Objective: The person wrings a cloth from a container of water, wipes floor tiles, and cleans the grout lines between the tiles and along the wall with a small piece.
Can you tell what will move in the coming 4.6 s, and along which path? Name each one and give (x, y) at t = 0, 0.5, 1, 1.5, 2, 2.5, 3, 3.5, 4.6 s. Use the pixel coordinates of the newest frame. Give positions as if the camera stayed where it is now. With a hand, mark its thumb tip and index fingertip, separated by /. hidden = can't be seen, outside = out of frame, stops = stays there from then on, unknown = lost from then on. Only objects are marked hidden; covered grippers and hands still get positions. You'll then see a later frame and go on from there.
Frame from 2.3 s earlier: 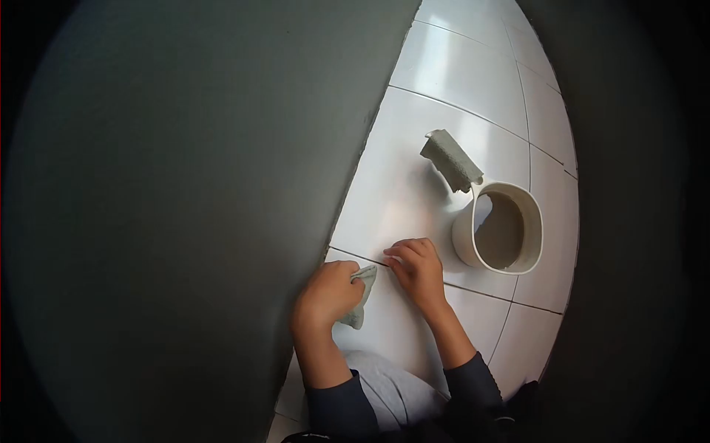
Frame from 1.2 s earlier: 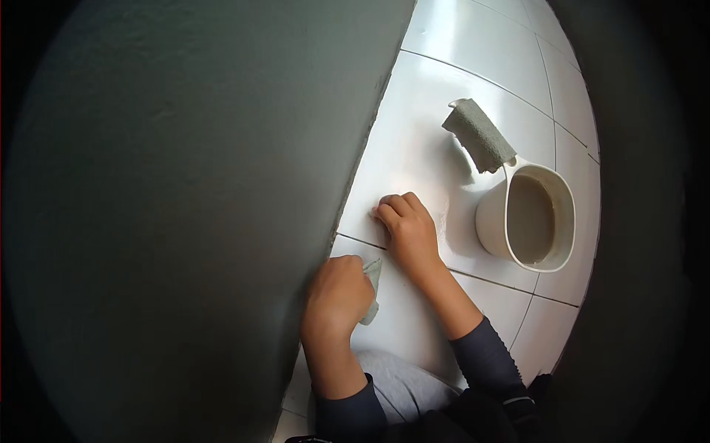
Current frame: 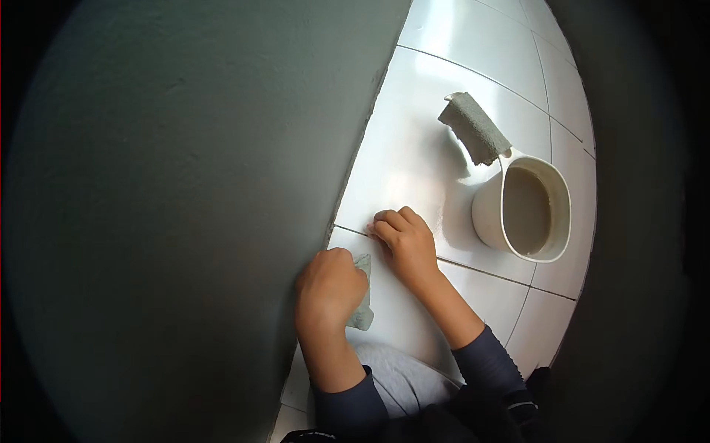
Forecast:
grey-green cloth: (363, 297) (363, 301) (366, 302) (370, 300) (376, 301) stops
small white scrubbing piece: (371, 229) (369, 227) (362, 225) (397, 238) (387, 230) (382, 194) (383, 149) (388, 152) (393, 232)
left hand: (347, 272)/(344, 276) (353, 278)/(342, 282) (355, 275)/(344, 277) (361, 277)/(349, 281) (367, 274)/(354, 280) (369, 273)/(356, 279) (371, 271)/(358, 277) (371, 273)/(357, 278) (367, 276)/(359, 285)
right hand: (379, 233)/(377, 231) (379, 235)/(373, 232) (377, 231)/(369, 227) (407, 242)/(402, 237) (396, 235)/(394, 233) (392, 198)/(390, 199) (393, 150)/(389, 151) (394, 153)/(392, 151) (400, 236)/(397, 232)

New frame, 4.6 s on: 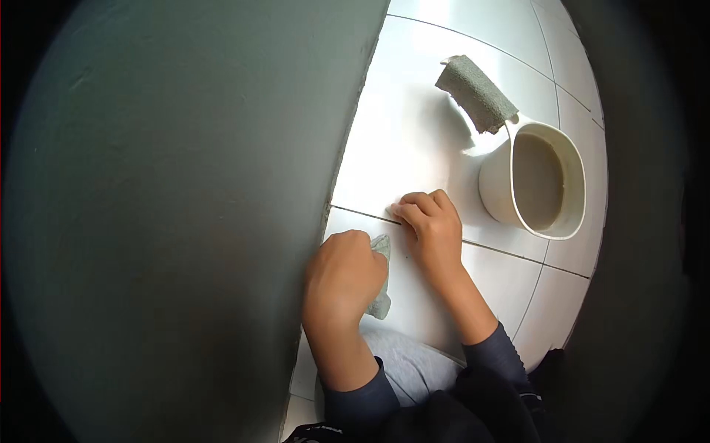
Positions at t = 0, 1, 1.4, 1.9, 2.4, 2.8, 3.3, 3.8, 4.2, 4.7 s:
grey-green cloth: (382, 284) (387, 284) (387, 288) (380, 287) (370, 276) (439, 211) (438, 241) (415, 167) (395, 109) (375, 160)
small white scrubbing piece: (393, 209) (402, 133) (413, 215) (415, 226) (418, 235) (480, 281) (479, 282) (480, 282) (482, 280) (486, 280)
left hand: (366, 259)/(358, 269) (374, 259)/(359, 268) (374, 260)/(360, 267) (369, 261)/(354, 267) (361, 252)/(349, 255) (453, 240)/(445, 219) (438, 274)/(461, 238) (434, 198)/(442, 156) (416, 125)/(405, 92) (392, 179)/(381, 140)
right hand: (401, 213)/(397, 209) (415, 137)/(413, 138) (420, 219)/(420, 216) (424, 229)/(419, 226) (428, 239)/(426, 237) (481, 286)/(483, 286) (481, 286)/(485, 284) (482, 287)/(486, 286) (484, 284)/(488, 284) (487, 286)/(490, 284)

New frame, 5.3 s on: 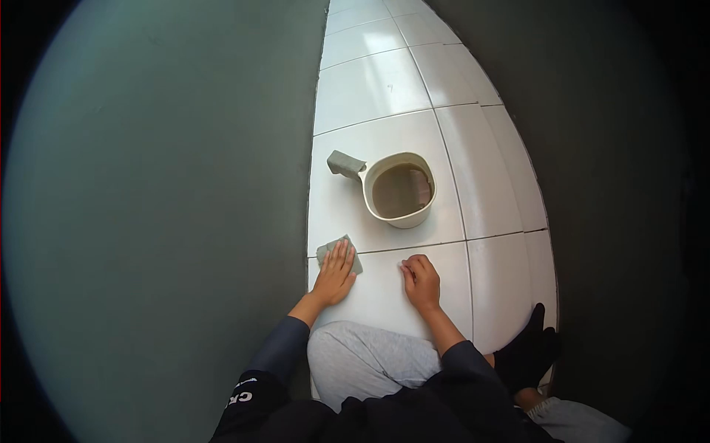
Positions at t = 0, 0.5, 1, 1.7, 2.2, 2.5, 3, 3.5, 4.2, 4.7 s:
grey-green cloth: (338, 256) (351, 235) (327, 184) (326, 245) (405, 254) (450, 252) (485, 272) (345, 233) (344, 214) (406, 255)
small white scrubbing piece: (402, 265) (407, 262) (402, 261) (407, 263) (505, 256) (513, 257) (549, 251) (399, 187) (391, 182) (461, 220)
left hand: (353, 274)/(351, 247) (364, 250)/(365, 226) (345, 183)/(338, 175) (343, 255)/(332, 233) (411, 278)/(422, 251) (454, 273)/(468, 249) (480, 271)/(485, 269) (333, 221)/(340, 228) (321, 200)/(334, 193) (402, 234)/(412, 244)
right hand: (404, 268)/(406, 266) (410, 265)/(411, 263) (405, 264)/(406, 262) (408, 265)/(411, 264) (500, 256)/(503, 254) (508, 257)/(512, 255) (545, 251)/(547, 249) (409, 192)/(402, 184) (401, 187)/(396, 181) (458, 224)/(461, 216)

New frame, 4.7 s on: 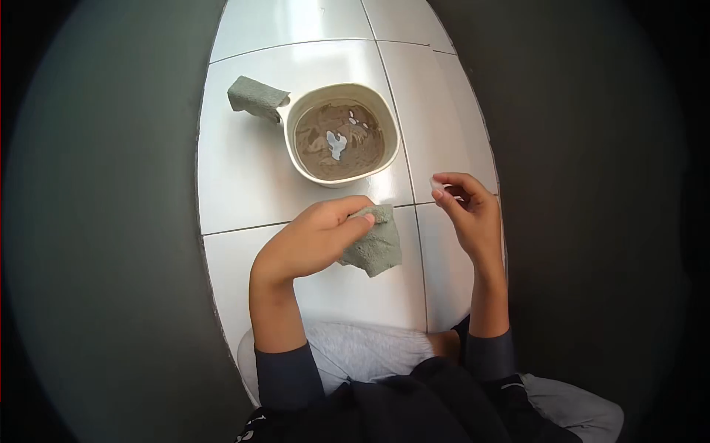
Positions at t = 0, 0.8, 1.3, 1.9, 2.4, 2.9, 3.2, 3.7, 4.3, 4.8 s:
grey-green cloth: (373, 241) (388, 267) (388, 266) (392, 271) (391, 269) (390, 270) stops
small white scrubbing piece: (437, 186) (426, 248) (425, 244) (425, 249) (424, 243) (422, 234) (422, 232) (423, 241) (425, 263) (426, 272)
left hand: (368, 210)/(377, 221) (397, 247)/(389, 260) (397, 245)/(391, 259) (402, 250)/(395, 263) (401, 250)/(394, 263) (401, 250)/(392, 262) stops
right hand: (435, 191)/(436, 181) (429, 255)/(432, 251) (425, 247)/(430, 250) (425, 252)/(428, 257) (423, 244)/(426, 250) (422, 236)/(425, 243) (423, 235)/(426, 242) (425, 245)/(427, 251) (424, 263)/(428, 269) (427, 274)/(429, 278)

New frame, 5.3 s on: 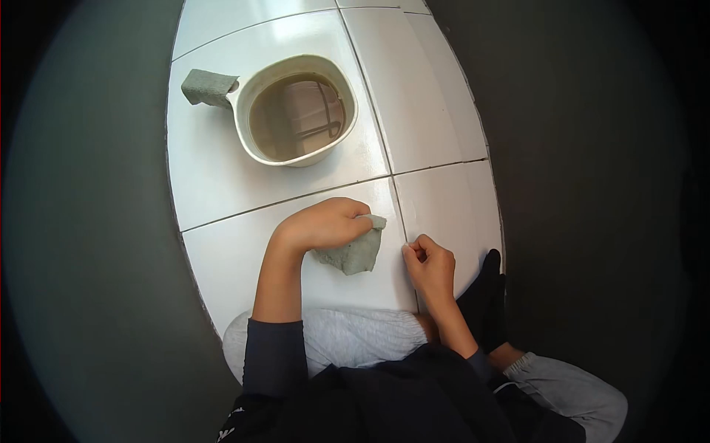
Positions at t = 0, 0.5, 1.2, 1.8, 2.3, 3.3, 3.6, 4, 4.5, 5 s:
grey-green cloth: (355, 247) (353, 249) (354, 250) (335, 254) (331, 253) (331, 242) (375, 200) (413, 284) (408, 249) (392, 176)
small white scrubbing piece: (406, 245) (400, 214) (406, 242) (403, 237) (405, 237) (396, 191) (421, 226) (529, 209) (524, 208) (517, 209)
left hand: (368, 222)/(361, 231) (369, 223)/(361, 233) (371, 225)/(359, 235) (351, 223)/(343, 230) (346, 223)/(338, 230) (350, 215)/(338, 221) (374, 206)/(371, 184) (390, 298)/(424, 280) (396, 276)/(420, 240) (399, 207)/(402, 164)
right hand: (408, 248)/(412, 252) (402, 217)/(407, 224) (406, 246)/(410, 250) (403, 240)/(408, 243) (405, 238)/(410, 245) (397, 194)/(402, 200) (423, 231)/(424, 233) (531, 208)/(528, 208) (524, 211)/(521, 209) (518, 212)/(514, 212)

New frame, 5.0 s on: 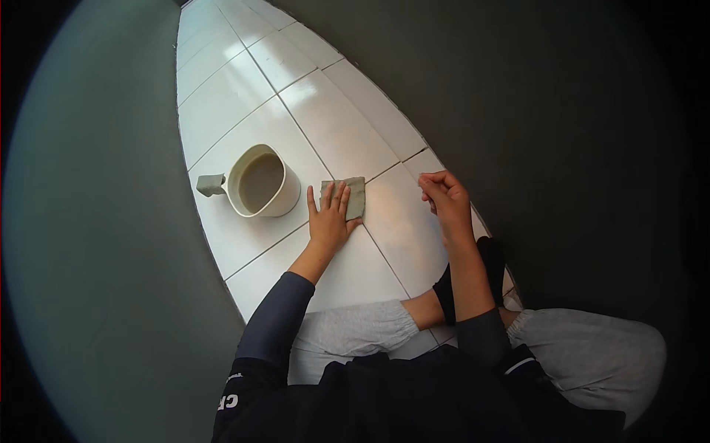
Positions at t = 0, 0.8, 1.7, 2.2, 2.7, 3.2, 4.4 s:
grey-green cloth: (344, 198) (318, 236) (342, 238) (381, 255) (357, 214) (334, 176) (247, 265)
small white scrubbing piece: (420, 177) (429, 169) (424, 175) (427, 176) (421, 182) (419, 176) (312, 196)
left hand: (360, 219)/(348, 187) (298, 222)/(313, 223) (333, 237)/(332, 224) (384, 282)/(378, 247) (376, 238)/(362, 205) (363, 179)/(333, 163) (247, 274)/(232, 261)
right hand: (420, 178)/(421, 180) (428, 173)/(428, 173) (423, 178)/(423, 178) (426, 177)/(427, 177) (422, 183)/(422, 183) (419, 176)/(420, 176) (313, 199)/(318, 196)

